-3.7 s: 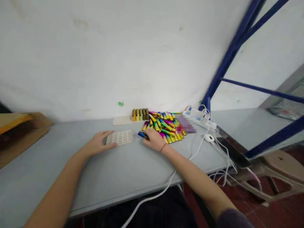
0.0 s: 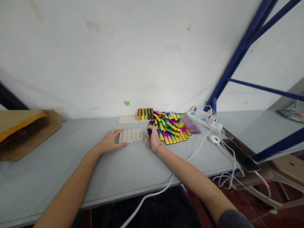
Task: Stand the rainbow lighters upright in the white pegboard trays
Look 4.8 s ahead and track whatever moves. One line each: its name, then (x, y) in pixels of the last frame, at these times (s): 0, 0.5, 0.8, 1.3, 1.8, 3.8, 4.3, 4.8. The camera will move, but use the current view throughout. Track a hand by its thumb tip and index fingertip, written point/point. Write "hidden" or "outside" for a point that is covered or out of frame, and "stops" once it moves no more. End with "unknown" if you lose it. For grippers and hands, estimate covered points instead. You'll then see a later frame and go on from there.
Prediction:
white pegboard tray: (131, 136) (131, 138) (131, 138) (126, 140) (131, 139) (131, 139) (127, 141) (127, 141)
blue-topped rainbow lighter: (150, 132) (140, 131) (124, 127) (121, 132) stops
magenta-topped rainbow lighter: hidden hidden hidden hidden hidden (145, 131) (140, 131) (134, 132)
left hand: (127, 143)/(124, 131) (127, 147)/(124, 133) (127, 147)/(124, 134) (127, 148)/(124, 135) (127, 147)/(123, 132) (127, 147)/(123, 129) (124, 136)/(120, 122) (134, 126)/(135, 127)
right hand: (151, 126)/(149, 135) (136, 124)/(138, 130) (124, 126)/(125, 127) (122, 132)/(118, 127) (140, 126)/(138, 119) (146, 120)/(142, 131) (138, 130)/(137, 131) (137, 123)/(136, 131)

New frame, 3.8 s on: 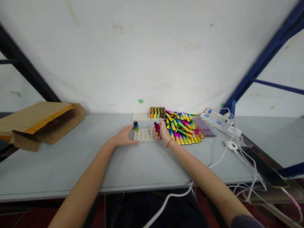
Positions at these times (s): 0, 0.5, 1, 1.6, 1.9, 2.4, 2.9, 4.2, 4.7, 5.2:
magenta-topped rainbow lighter: (157, 129) (152, 129) (147, 128) (152, 124) (155, 128) (157, 129) stops
left hand: (139, 143)/(136, 126) (137, 132)/(134, 118) (148, 123)/(149, 124) (152, 116)/(152, 113) (155, 121)/(155, 119) (158, 125)/(160, 122) (158, 125)/(159, 121) (157, 126)/(158, 127) (159, 127)/(160, 123) (158, 125)/(158, 123)
right hand: (159, 118)/(155, 129) (151, 127)/(150, 128) (151, 121)/(149, 128) (161, 125)/(160, 126) (158, 123)/(157, 122) (159, 123)/(158, 122) (160, 124)/(159, 123) (160, 125)/(159, 125) (161, 125)/(160, 126) (160, 125)/(159, 123)

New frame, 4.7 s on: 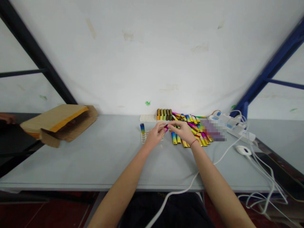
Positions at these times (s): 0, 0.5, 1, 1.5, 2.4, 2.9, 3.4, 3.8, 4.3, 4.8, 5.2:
magenta-topped rainbow lighter: (165, 129) (165, 129) (164, 128) (169, 131) hidden hidden (171, 130) (168, 129) (150, 129) (144, 131) (142, 132)
left hand: (166, 129)/(166, 124) (164, 127)/(165, 125) (163, 125)/(163, 122) (168, 129)/(169, 127) (131, 121)/(130, 117) (140, 129)/(144, 131) (146, 140)/(143, 130) (146, 141)/(143, 130) stops
right hand: (168, 126)/(167, 127) (167, 127)/(166, 124) (167, 121)/(162, 124) (170, 120)/(169, 132) unknown

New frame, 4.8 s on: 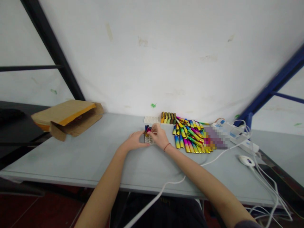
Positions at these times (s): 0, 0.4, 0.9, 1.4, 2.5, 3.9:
white pegboard tray: (151, 139) (151, 139) (156, 138) (157, 138) (157, 138) (160, 136)
magenta-topped rainbow lighter: (148, 132) (147, 133) (155, 131) stops
left hand: (150, 144)/(148, 133) (150, 144)/(147, 133) (149, 144)/(147, 130) (140, 130)/(136, 121) (139, 119)/(140, 119) (155, 143)/(150, 131)
right hand: (149, 133)/(150, 129) (148, 133)/(150, 128) (165, 173)/(169, 179) (197, 210)/(199, 213) (175, 139)/(175, 139) (173, 127)/(171, 135)

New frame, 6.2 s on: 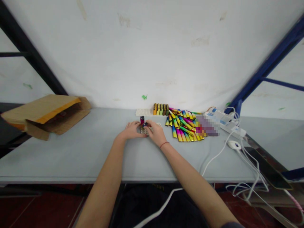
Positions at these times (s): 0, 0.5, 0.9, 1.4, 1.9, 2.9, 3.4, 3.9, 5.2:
blue-topped rainbow lighter: hidden hidden hidden (167, 125) (156, 122) (164, 124) (163, 123) (161, 123) (142, 128)
right hand: (145, 127)/(143, 123) (150, 127)/(144, 119) (170, 126)/(171, 127) (166, 126)/(165, 124) (153, 122)/(152, 120) (167, 116)/(164, 125) unknown

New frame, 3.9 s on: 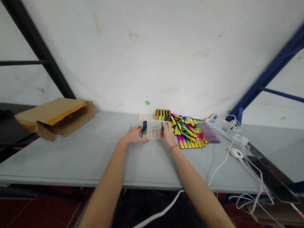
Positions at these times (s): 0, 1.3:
blue-topped rainbow lighter: (163, 129) (144, 133)
right hand: (162, 122)/(161, 125) (148, 133)/(143, 127)

